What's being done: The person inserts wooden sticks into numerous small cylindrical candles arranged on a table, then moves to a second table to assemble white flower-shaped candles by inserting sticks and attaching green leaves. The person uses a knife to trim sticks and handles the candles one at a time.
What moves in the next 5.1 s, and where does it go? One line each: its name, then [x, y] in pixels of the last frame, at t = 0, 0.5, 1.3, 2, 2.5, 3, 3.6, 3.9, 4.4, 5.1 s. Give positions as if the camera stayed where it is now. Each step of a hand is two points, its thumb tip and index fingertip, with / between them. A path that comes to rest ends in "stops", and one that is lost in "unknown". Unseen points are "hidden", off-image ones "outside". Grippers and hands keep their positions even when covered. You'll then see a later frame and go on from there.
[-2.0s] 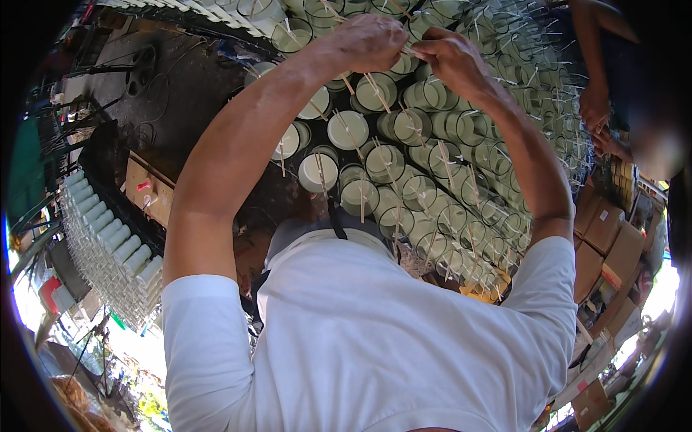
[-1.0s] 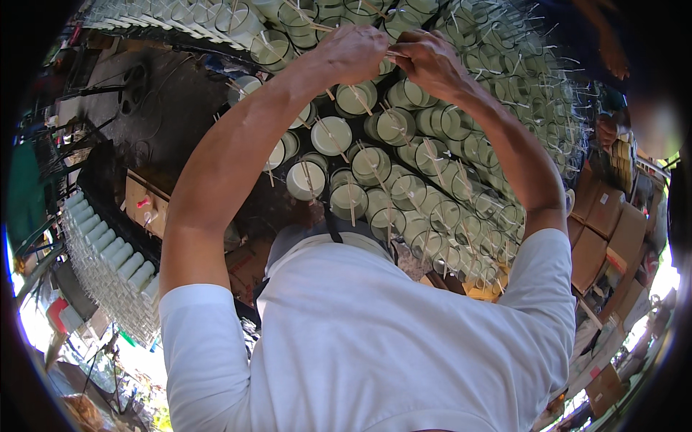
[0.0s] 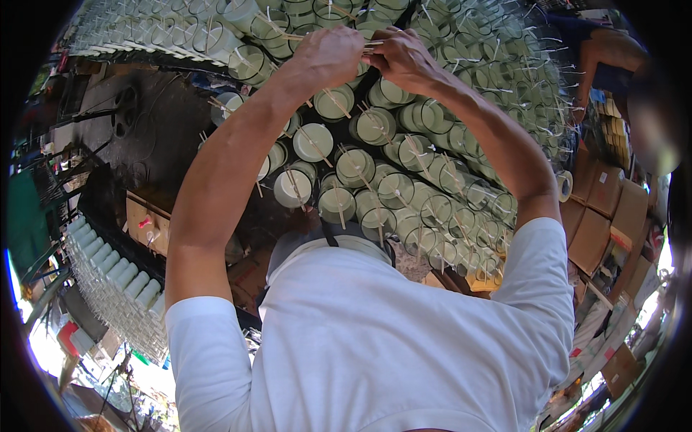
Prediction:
bundle of thin wooden sticks: hidden hidden hidden hidden [311, 40] [252, 101] [249, 129] hidden hidden hidden
split wooden wick stick: [370, 44] [361, 47] [359, 50] [361, 52] [352, 60] hidden hidden hidden hidden hidden
split wooden wick stick: hidden hidden hidden hidden hidden [278, 57] [300, 119] [456, 68] [452, 60] [413, 70]
left hand: [350, 60]/[345, 49] [341, 58]/[336, 48] [355, 55]/[341, 45] [356, 58]/[349, 45] [328, 51]/[338, 55] [272, 105]/[287, 111] [273, 138]/[273, 149] [368, 84]/[368, 77] [416, 73]/[414, 66] [394, 65]/[393, 65]
right hand: [366, 59]/[365, 55] [362, 64]/[361, 60] [366, 61]/[360, 59] [363, 65]/[359, 61] [357, 46]/[356, 33] [297, 71]/[299, 65] [372, 104]/[355, 104] [490, 79]/[491, 79] [479, 60]/[476, 58] [426, 69]/[422, 69]

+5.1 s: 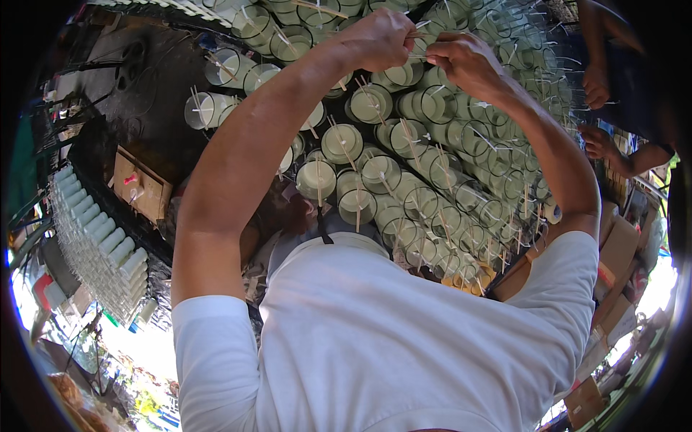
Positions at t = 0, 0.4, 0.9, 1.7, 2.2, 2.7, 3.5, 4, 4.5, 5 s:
bundle of thin wooden sticks: hidden hidden hidden [406, 37] [416, 61] hidden hidden hidden hidden hidden
split wooden wick stick: hidden hidden hidden hidden [447, 69] [478, 91] [449, 101] [450, 100] [447, 100] [456, 104]
left hand: [402, 47]/[402, 47] [401, 48]/[401, 50] [407, 59]/[402, 57] [423, 57]/[419, 27] [426, 73]/[428, 80] [449, 78]/[451, 69] [420, 90]/[429, 81] [439, 104]/[433, 90] [443, 100]/[433, 85] [452, 102]/[439, 90]
right hand: [436, 58]/[431, 57] [428, 66]/[418, 63] [422, 70]/[411, 67] [435, 47]/[421, 37] [476, 66]/[462, 54] [497, 103]/[497, 99] [459, 106]/[459, 104] [443, 104]/[442, 98] [445, 104]/[443, 99] [452, 103]/[450, 98]

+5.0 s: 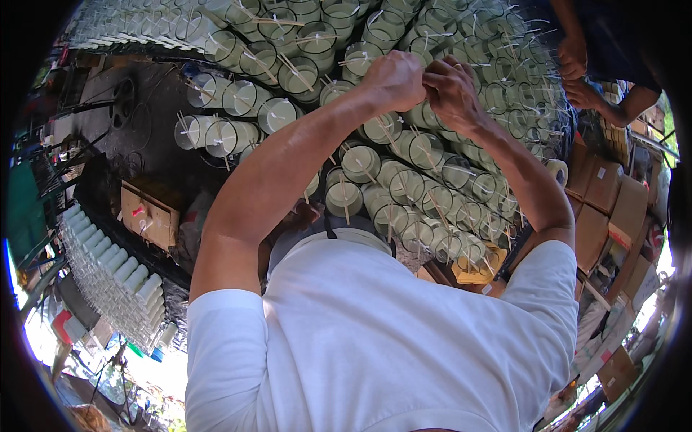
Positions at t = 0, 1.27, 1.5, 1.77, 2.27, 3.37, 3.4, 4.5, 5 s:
split wooden wick stick: [425, 85] [405, 86] [404, 85] hidden hidden hidden hidden hidden hidden
split wooden wick stick: hidden hidden hidden [391, 85] [352, 119] [512, 145] [512, 140] [448, 104] [448, 106]
left hand: [420, 84]/[406, 76] [389, 88]/[393, 85] [384, 72]/[393, 40] [397, 104]/[394, 57] [339, 142]/[345, 138] [451, 124]/[452, 113] [458, 120]/[457, 109] [422, 102]/[423, 94] [433, 95]/[431, 89]
right hand: [421, 85]/[419, 81] [417, 90]/[413, 82] [423, 82]/[421, 63] [400, 80]/[399, 76] [354, 134]/[342, 118] [523, 155]/[526, 149] [525, 151]/[528, 145] [459, 107]/[455, 102] [458, 111]/[458, 107]

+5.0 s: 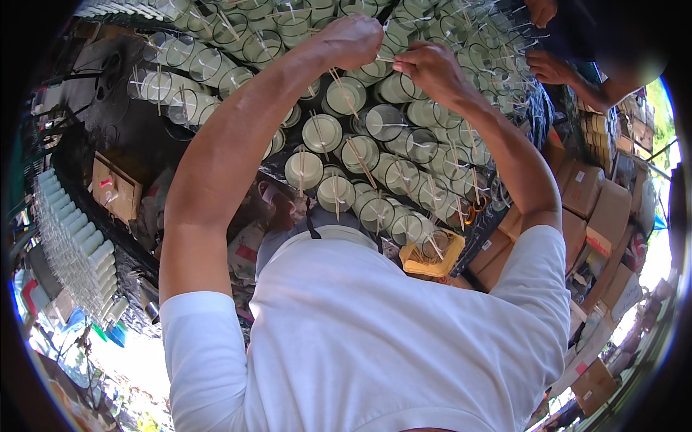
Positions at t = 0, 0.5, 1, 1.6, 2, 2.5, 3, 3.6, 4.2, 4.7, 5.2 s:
split wooden wick stick: hidden hidden hidden hidden [379, 36] [364, 51] [179, 162] [149, 278] [164, 309] [149, 315] [136, 313]
left hand: [369, 48]/[370, 45] [369, 50]/[368, 46] [382, 55]/[371, 51] outside/[375, 13] [375, 43]/[376, 43] [352, 40]/[350, 38] [178, 188]/[181, 183] [149, 286]/[156, 282] [164, 308]/[167, 304] [148, 316]/[151, 315] [140, 326]/[144, 321]
right hand: [397, 65]/[398, 62] [386, 60]/[384, 57] [382, 59]/[386, 58] [359, 39]/[354, 32] [394, 27]/[390, 24] [363, 70]/[357, 65] [203, 165]/[200, 159] [159, 280]/[158, 277] [169, 309]/[167, 303] [153, 313]/[155, 312] [138, 312]/[141, 309]

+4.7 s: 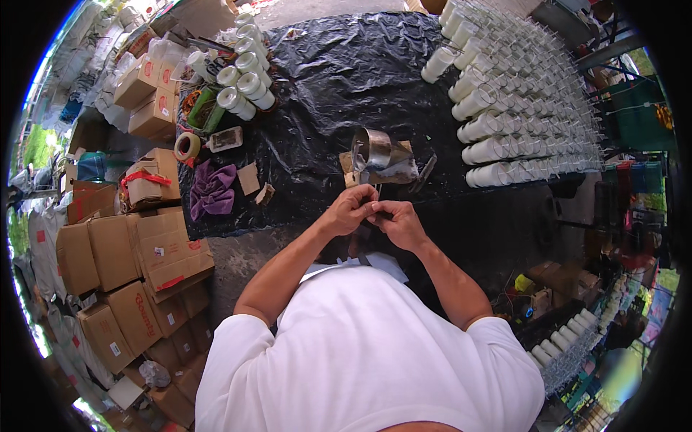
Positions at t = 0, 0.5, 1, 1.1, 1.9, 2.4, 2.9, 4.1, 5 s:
split wooden wick stick: [377, 198] [402, 184] [426, 195] [427, 195] [424, 200] hidden hidden hidden hidden
left hand: [379, 204]/[374, 205] [389, 168]/[384, 183] [422, 193]/[423, 194] [424, 193]/[424, 195] [405, 157]/[402, 160] [405, 187]/[420, 187] [410, 192]/[420, 178] [570, 234]/[574, 227] [617, 219]/[618, 215]
right hand: [371, 217]/[370, 213] [399, 201]/[395, 207] [419, 201]/[414, 205] [421, 201]/[417, 202] [421, 214]/[422, 220] [398, 225]/[408, 206] [402, 301]/[400, 309] [520, 303]/[515, 306] [550, 281]/[549, 284]

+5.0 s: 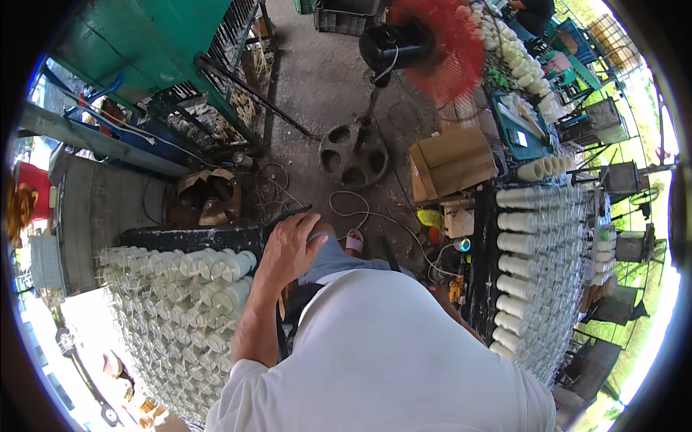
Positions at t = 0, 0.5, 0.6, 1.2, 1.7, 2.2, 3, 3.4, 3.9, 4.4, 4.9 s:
left hand: [324, 239]/[317, 216] [297, 101]/[297, 89] [297, 84]/[298, 74] [301, 36]/[302, 30] [341, 13]/[346, 11] outside [432, 2]/[438, 5] [455, 21]/[459, 28] [484, 39]/[485, 38] [484, 49]/[483, 48] [484, 51]/[485, 53]
right hand: [422, 288]/[425, 293] [397, 250]/[398, 257] [383, 250]/[383, 257] [369, 201]/[365, 205] [322, 187]/[319, 191] [331, 103]/[324, 111] [389, 84]/[384, 91] [474, 49]/[489, 54] [487, 52]/[487, 59] [489, 52]/[485, 56] [486, 57]/[482, 62]

